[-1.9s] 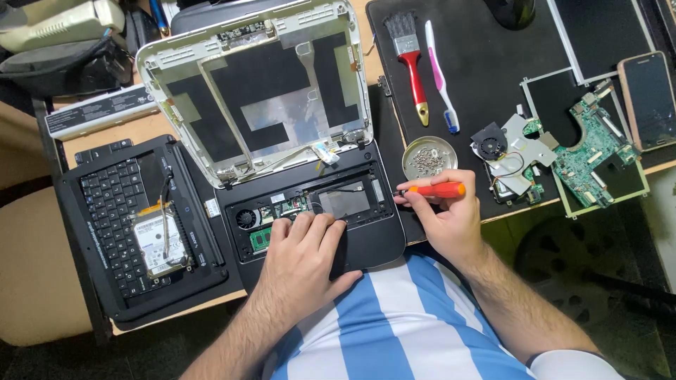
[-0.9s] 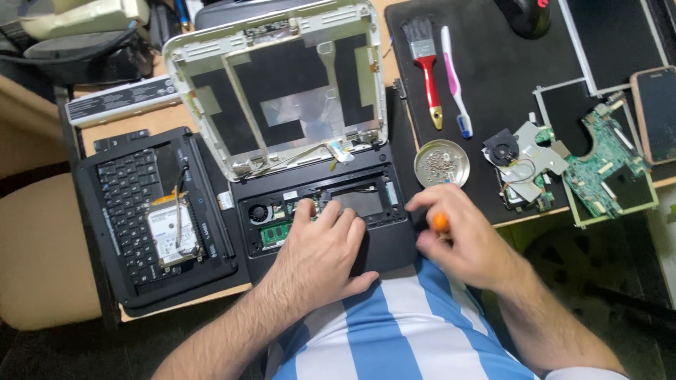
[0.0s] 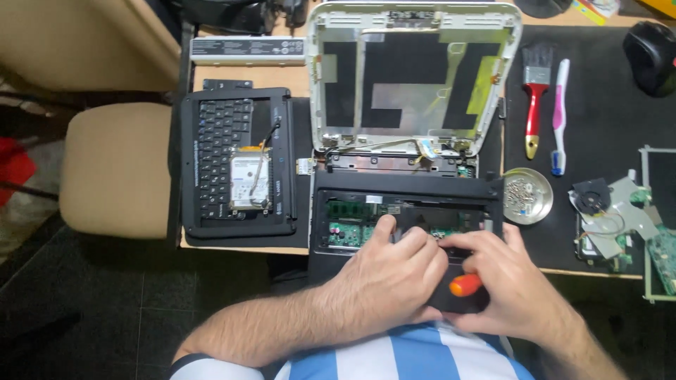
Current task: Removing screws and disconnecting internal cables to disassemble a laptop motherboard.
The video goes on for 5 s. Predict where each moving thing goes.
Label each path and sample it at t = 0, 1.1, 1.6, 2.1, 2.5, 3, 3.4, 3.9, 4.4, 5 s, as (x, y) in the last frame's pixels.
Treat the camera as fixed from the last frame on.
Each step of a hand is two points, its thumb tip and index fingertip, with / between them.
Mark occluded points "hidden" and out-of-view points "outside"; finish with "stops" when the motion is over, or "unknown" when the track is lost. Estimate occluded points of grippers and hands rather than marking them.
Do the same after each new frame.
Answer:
orange-red screwdriver: (466, 284) (665, 164) (596, 124) (606, 164) (503, 224) (504, 217) (456, 248) (503, 251) (493, 244) (476, 251)
black laptop palmrest cover: (407, 241) (625, 104) (584, 93) (580, 107) stops
thin gray cable: (261, 164) (250, 149) (350, 182) (383, 204) (409, 219) (418, 211) (403, 217) (423, 238) hidden hidden
left hand: (441, 313)/(429, 261) (239, 191)/(235, 195) (322, 218)/(318, 214) (350, 226)/(349, 225) (377, 230)/(378, 229) (370, 228)/(374, 216) (365, 195)/(361, 185) (443, 287)/(434, 217) (367, 250)/(370, 238) (371, 245)/(366, 241)
right hand: (441, 318)/(469, 278) (570, 180)/(640, 162) (529, 152)/(592, 136) (579, 157)/(593, 156) (461, 230)/(468, 199) (467, 211)/(469, 206) (433, 255)/(436, 245) (447, 244)/(451, 226) (469, 245)/(464, 234) (459, 253)/(459, 242)

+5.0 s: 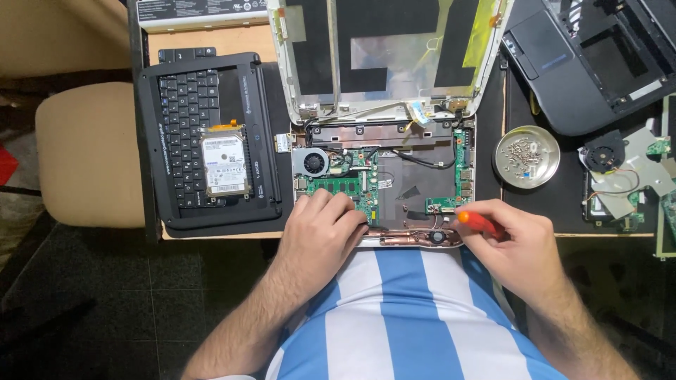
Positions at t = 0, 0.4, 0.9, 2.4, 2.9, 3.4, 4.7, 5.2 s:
orange-red screwdriver: (477, 223) (461, 227) (467, 226) (472, 213) (474, 213) (463, 223) (472, 219) (477, 220)
left hand: (364, 223)/(358, 220) (357, 225)/(351, 223) (359, 223)/(349, 227) (433, 215)/(429, 210) (438, 213)/(438, 207) (426, 209)/(423, 204) (437, 207)/(431, 214) (424, 215)/(419, 216)
right hand: (459, 226)/(459, 215) (447, 230)/(449, 222) (454, 229)/(454, 219) (466, 213)/(460, 204) (467, 213)/(462, 199) (455, 224)/(450, 208) (462, 220)/(466, 212) (464, 219)/(469, 211)

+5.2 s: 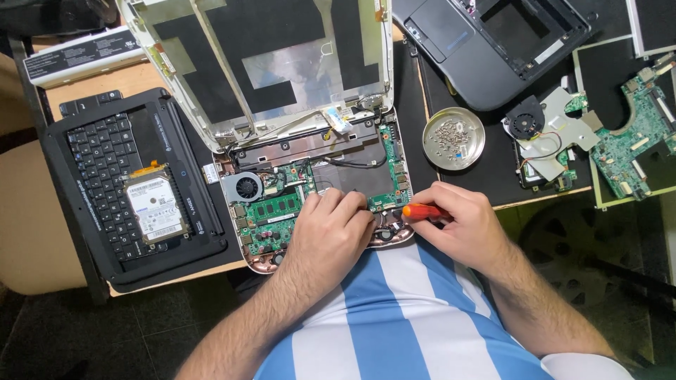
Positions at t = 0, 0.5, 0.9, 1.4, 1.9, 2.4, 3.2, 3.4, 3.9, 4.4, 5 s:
orange-red screwdriver: (420, 212) (436, 208) (510, 192) (516, 164) (506, 161) (511, 159) (516, 150) (511, 151) (440, 192) (434, 193) (430, 193)
left hand: (369, 217)/(363, 220) (368, 214)/(365, 206) (370, 213)/(373, 196) (370, 213)/(372, 198) (375, 211)/(373, 199) (372, 212)/(373, 198) (371, 213)/(372, 198) (373, 213)/(372, 197) (372, 212)/(376, 206) (375, 216)/(371, 214) (372, 213)/(368, 216)
right hand: (409, 213)/(410, 205) (416, 208)/(422, 202) (503, 191)/(484, 176) (504, 159)/(518, 141) (485, 155)/(508, 142) (488, 148)/(509, 136) (501, 143)/(519, 128) (504, 142)/(513, 127) (430, 197)/(439, 184) (424, 196)/(433, 184) (419, 195)/(428, 185)

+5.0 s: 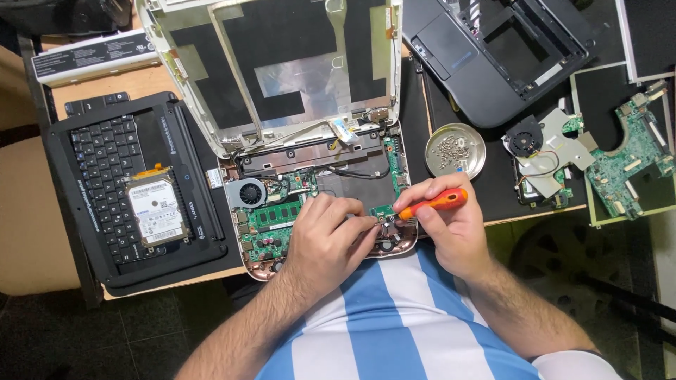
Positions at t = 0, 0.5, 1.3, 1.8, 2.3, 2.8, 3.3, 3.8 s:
orange-red screwdriver: (433, 204) (428, 212) (437, 220) (429, 229) (417, 232) (424, 228) (427, 224) (433, 218)
left hand: (375, 221)/(371, 224) (369, 224)/(369, 207) (380, 227)/(378, 215) (369, 220)/(368, 219) (369, 219)/(369, 221) (368, 216)/(368, 219) (368, 226)/(368, 227) (371, 224)/(375, 224)
right hand: (422, 206)/(431, 196) (409, 212)/(426, 199) (420, 221)/(438, 206) (408, 227)/(427, 218) (395, 233)/(409, 224) (406, 230)/(421, 219) (404, 225)/(422, 215) (414, 219)/(430, 207)

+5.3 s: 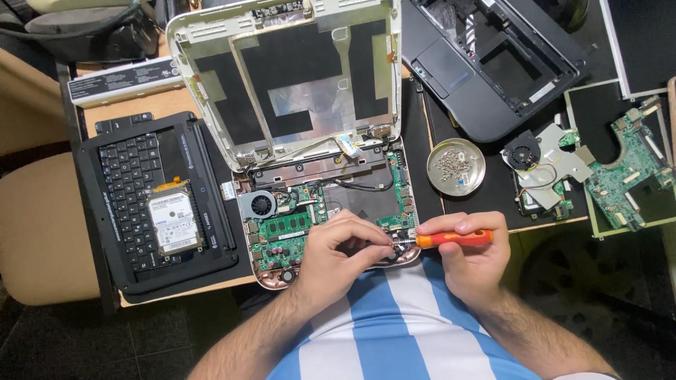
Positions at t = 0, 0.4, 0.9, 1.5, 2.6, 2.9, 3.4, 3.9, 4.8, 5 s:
orange-red screwdriver: (451, 239) (451, 240) (454, 222) (423, 229) (418, 236) (418, 239) (409, 237) (388, 234) hidden hidden
left hand: (392, 246)/(387, 243) (394, 255)/(386, 244) (371, 235)/(372, 222) (373, 230)/(375, 226) (376, 231)/(378, 230) (375, 229)/(373, 226) (378, 236)/(377, 233) (391, 267)/(380, 237) (388, 267)/(377, 238) (387, 268)/(375, 240)
right hand: (448, 246)/(462, 230) (437, 249)/(464, 230) (432, 229)/(469, 203) (400, 231)/(429, 209) (397, 237)/(414, 223) (399, 239)/(413, 228) (390, 234)/(407, 225) (397, 242)/(394, 239) (389, 250)/(389, 242) (392, 241)/(392, 236)

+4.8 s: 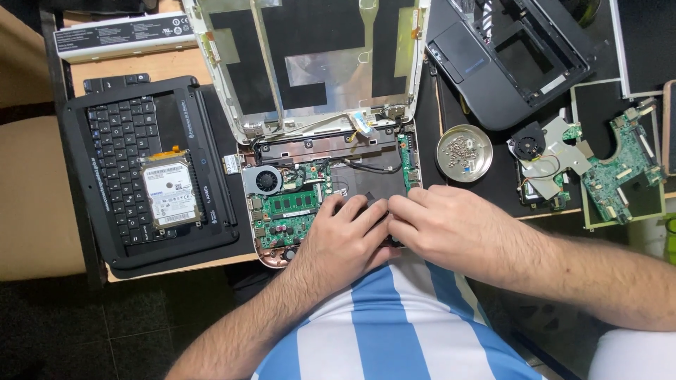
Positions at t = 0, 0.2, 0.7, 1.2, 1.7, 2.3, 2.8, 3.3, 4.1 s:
right hand: (402, 230)/(402, 223) (406, 221)/(407, 216) (415, 217)/(415, 211) (424, 215)/(418, 210) (395, 233)/(392, 219) (410, 213)/(409, 205) (411, 221)/(407, 210) (414, 221)/(405, 212) (412, 222)/(422, 227)

